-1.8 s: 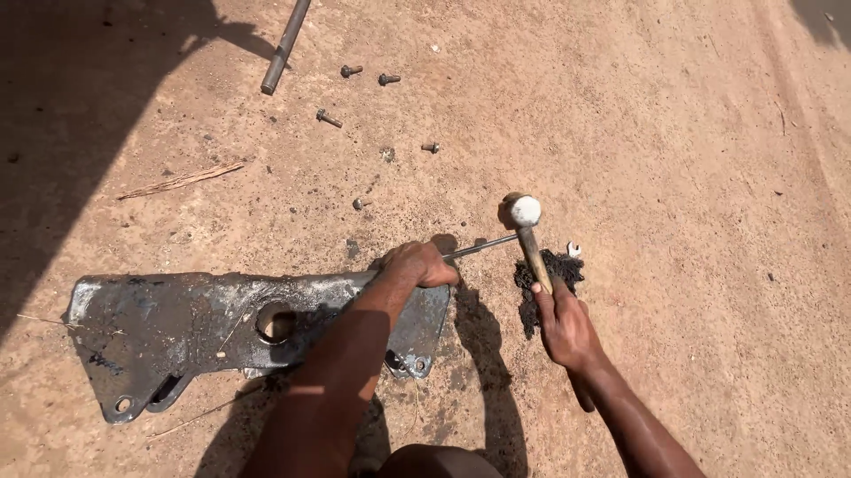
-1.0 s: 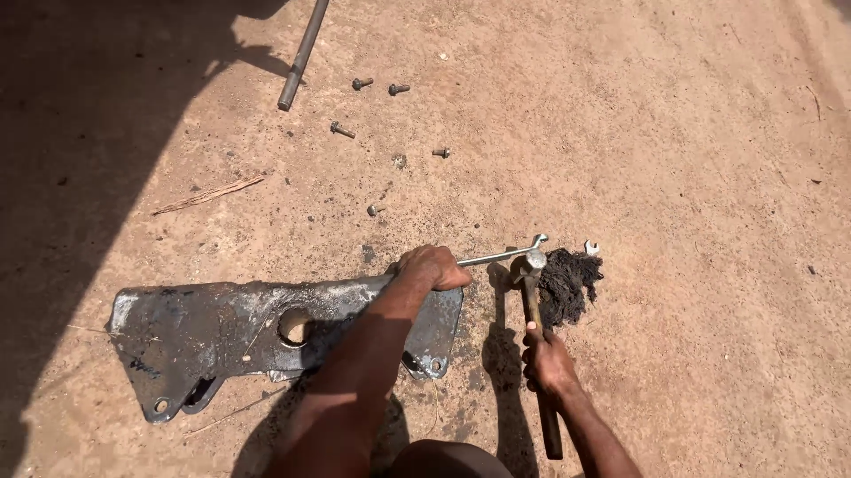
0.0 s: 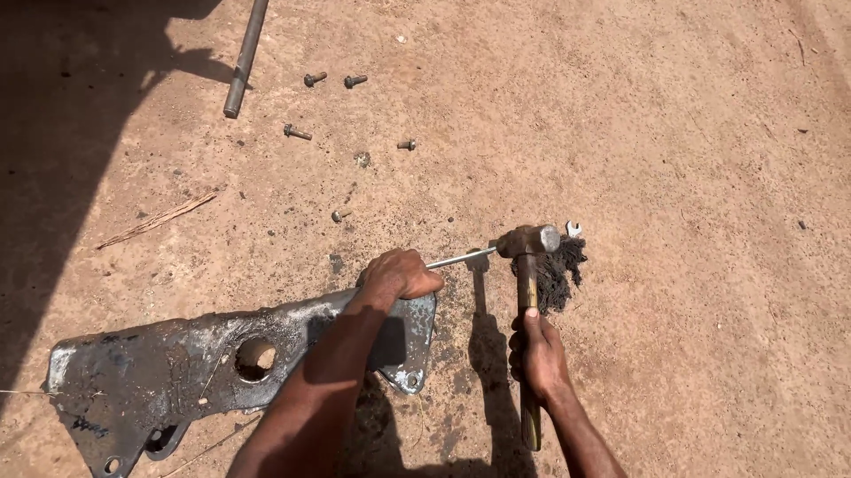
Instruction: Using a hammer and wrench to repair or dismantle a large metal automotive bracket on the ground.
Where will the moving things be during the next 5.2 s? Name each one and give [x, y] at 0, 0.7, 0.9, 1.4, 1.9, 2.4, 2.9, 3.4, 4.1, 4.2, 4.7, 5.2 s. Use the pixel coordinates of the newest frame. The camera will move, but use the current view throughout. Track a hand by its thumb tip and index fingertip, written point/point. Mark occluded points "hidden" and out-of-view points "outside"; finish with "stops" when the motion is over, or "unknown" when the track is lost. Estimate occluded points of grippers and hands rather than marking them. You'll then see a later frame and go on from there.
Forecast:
wooden-handled sledge hammer: [529, 308] [526, 346] [536, 342] [536, 342] [536, 342] [536, 342] [536, 342] [536, 342] [541, 367] [542, 374] [599, 200] [550, 294]
long silver ring wrench: [455, 260] [451, 262] [443, 270] [460, 254] [463, 264] [456, 249] [481, 247] [454, 263] [467, 258] [472, 259] [459, 250] [464, 245]
left hand: [432, 286]/[415, 290] [419, 293]/[402, 299] [420, 300]/[403, 302] [425, 293]/[410, 294] [433, 292]/[416, 296] [435, 291]/[417, 294] [455, 275]/[443, 251] [425, 299]/[409, 302] [445, 298]/[421, 302] [443, 295]/[423, 295] [434, 282]/[411, 288] [442, 280]/[427, 277]
right hand: [539, 313]/[522, 323] [515, 339]/[536, 338] [492, 291]/[511, 272] [450, 261]/[445, 257] [456, 270]/[454, 262] [456, 253]/[445, 252] [349, 230]/[377, 205] [440, 181]/[461, 214] [532, 378]/[543, 359] [525, 378]/[540, 374] [602, 260]/[565, 266] [544, 292]/[551, 300]

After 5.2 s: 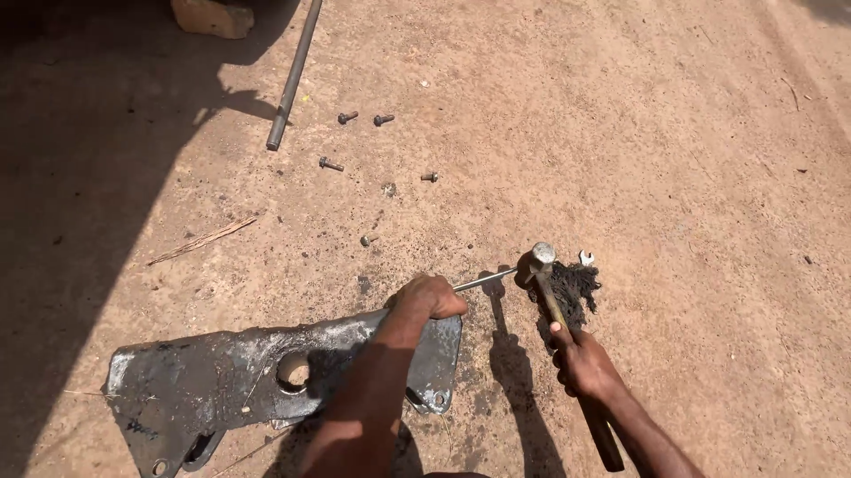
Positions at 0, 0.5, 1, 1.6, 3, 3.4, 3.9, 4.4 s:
wooden-handled sledge hammer: [562, 332] [538, 339] [634, 240] [543, 383] [546, 375] [556, 374] [638, 231] [575, 249]
left hand: [455, 316]/[439, 313] [455, 322]/[438, 319] [459, 317]/[433, 324] [450, 321]/[429, 327] [455, 321]/[432, 327] [479, 323]/[446, 310] [470, 305]/[449, 299] [469, 306]/[445, 308]
right hand: [556, 330]/[563, 338] [546, 347]/[549, 351] [612, 272]/[587, 271] [539, 378]/[556, 381] [542, 346]/[548, 334] [553, 387]/[566, 386] [628, 270]/[598, 266] [590, 267]/[570, 291]

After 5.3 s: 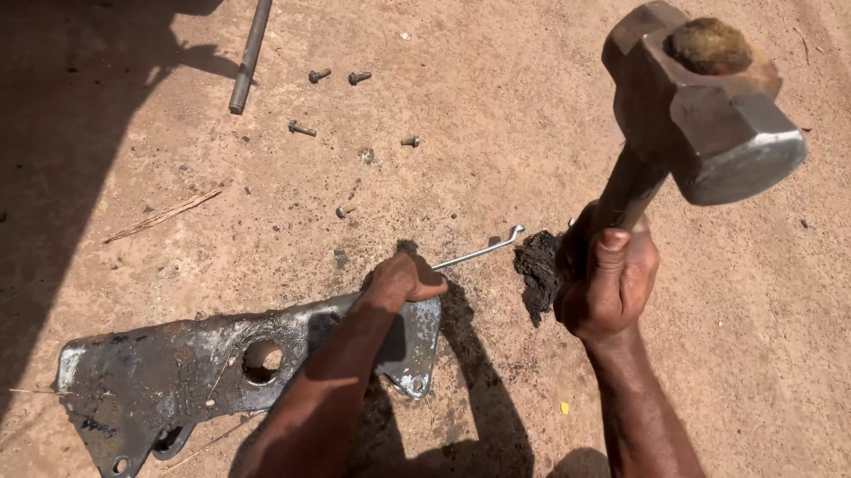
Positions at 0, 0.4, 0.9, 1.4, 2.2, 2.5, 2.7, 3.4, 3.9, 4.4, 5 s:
wooden-handled sledge hammer: [625, 199] [535, 316] [523, 336] [523, 336] [523, 336] [523, 336] [529, 342] [600, 246] [585, 226] [519, 333] [541, 259]
long silver ring wrench: [463, 258] [452, 267] [460, 267] [452, 264] [452, 261] [461, 256] [467, 256] [470, 258] [464, 264] [444, 258] [461, 266]
right hand: [592, 234]/[563, 249] [539, 303]/[529, 323] [496, 284]/[507, 264] [453, 261]/[455, 254] [460, 257]/[449, 255] [521, 297]/[527, 283] [515, 349]/[531, 334] [602, 276]/[587, 240] [598, 242]/[583, 236] [518, 325]/[522, 323] [539, 280]/[542, 272]

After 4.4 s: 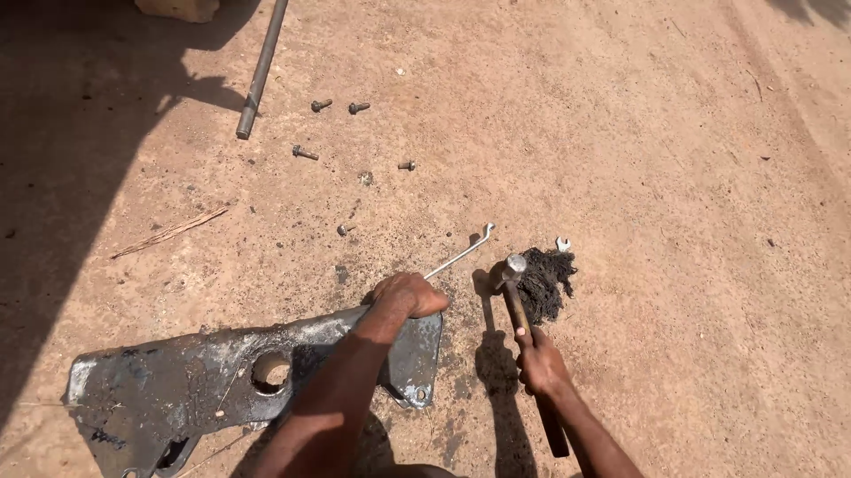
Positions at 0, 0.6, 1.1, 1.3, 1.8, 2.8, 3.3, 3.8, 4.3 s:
wooden-handled sledge hammer: [524, 335] [543, 260] [548, 341] [532, 342] [532, 342] [547, 345] [564, 286] [615, 222] [569, 216]
long silver ring wrench: [449, 263] [466, 271] [466, 268] [468, 271] [461, 268] [476, 261] [475, 259] [474, 258] [468, 262]
left hand: [451, 296]/[429, 300] [447, 300]/[428, 304] [445, 297]/[428, 303] [446, 302]/[433, 304] [444, 298]/[430, 305] [454, 299]/[437, 304] [458, 292]/[435, 300] [459, 289]/[431, 280] [453, 290]/[429, 294]
right hand: [522, 328]/[526, 327] [541, 282]/[545, 275] [548, 343]/[566, 339] [510, 300]/[526, 282] [460, 275]/[455, 270] [532, 347]/[551, 345] [562, 306]/[562, 293] [596, 264]/[592, 219] [588, 248]/[573, 224]

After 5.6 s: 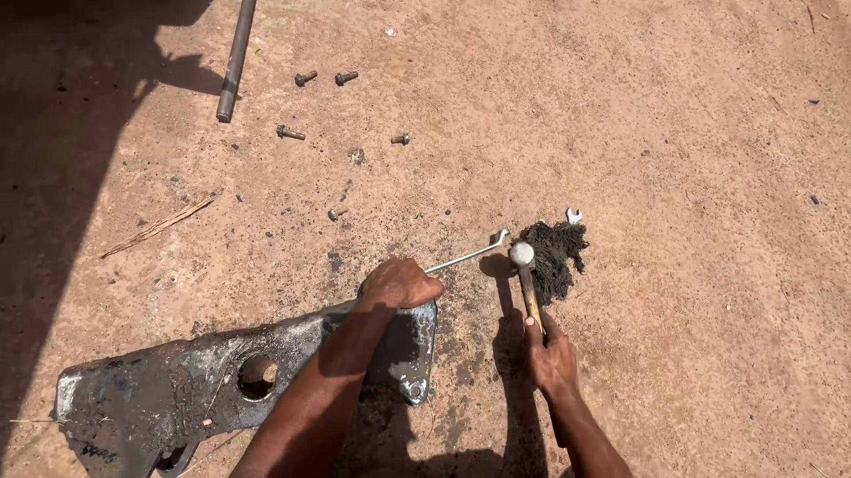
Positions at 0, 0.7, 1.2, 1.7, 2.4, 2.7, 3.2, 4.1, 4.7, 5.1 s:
wooden-handled sledge hammer: [536, 323] [531, 342] [531, 342] [531, 342] [531, 342] [531, 342] [531, 342] [546, 235] [558, 202] [532, 305]
long silver ring wrench: [452, 263] [448, 249] [454, 256] [456, 252] [453, 244] [447, 240] [451, 244] [458, 237] [460, 243] [462, 229]
left hand: [436, 283]/[416, 293] [428, 287]/[413, 292] [430, 285]/[414, 288] [431, 282]/[414, 289] [437, 264]/[411, 285] [417, 241]/[407, 281] [449, 281]/[416, 285] [450, 273]/[419, 276] [450, 274]/[421, 280] [453, 268]/[427, 272]
right hand: [531, 315]/[548, 310] [454, 255]/[449, 252] [469, 253]/[453, 248] [465, 246]/[453, 247] [465, 237]/[458, 246] [456, 233]/[463, 243] [481, 249]/[477, 226] [574, 267]/[545, 283] [576, 217]/[555, 253] [533, 295]/[543, 302]

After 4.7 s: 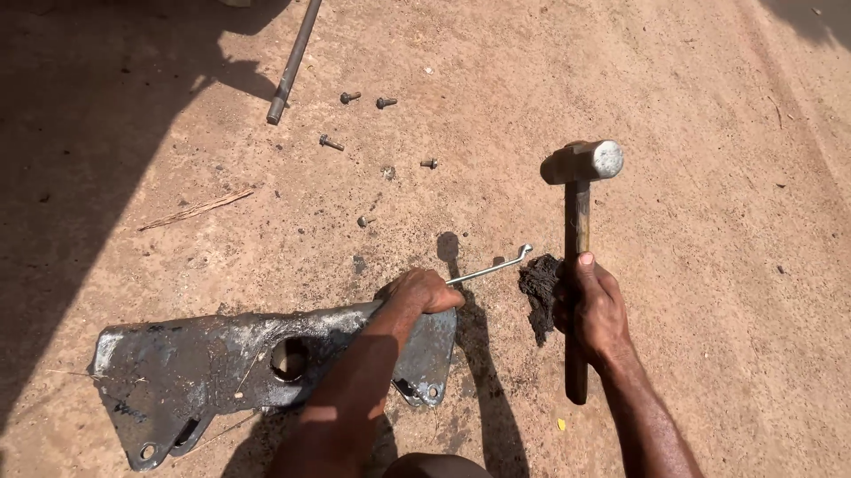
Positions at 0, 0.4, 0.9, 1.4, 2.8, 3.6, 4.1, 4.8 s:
wooden-handled sledge hammer: [578, 239] [533, 341] [576, 260] [536, 359] [525, 354] [525, 354] [536, 352] [552, 295]
long silver ring wrench: [475, 274] [476, 261] [476, 280] [470, 281] [452, 269] [453, 273] [465, 268] [468, 270]
left hand: [463, 300]/[434, 304] [466, 296]/[439, 297] [460, 307]/[431, 313] [452, 308]/[428, 312] [433, 303]/[410, 310] [441, 305]/[410, 311] [442, 306]/[420, 310] [450, 301]/[424, 306]
right hand: [590, 255]/[568, 286] [533, 332]/[541, 341] [566, 285]/[544, 299] [528, 362]/[542, 373] [456, 271]/[457, 266] [463, 269]/[452, 265] [520, 315]/[535, 308] [544, 315]/[557, 281]

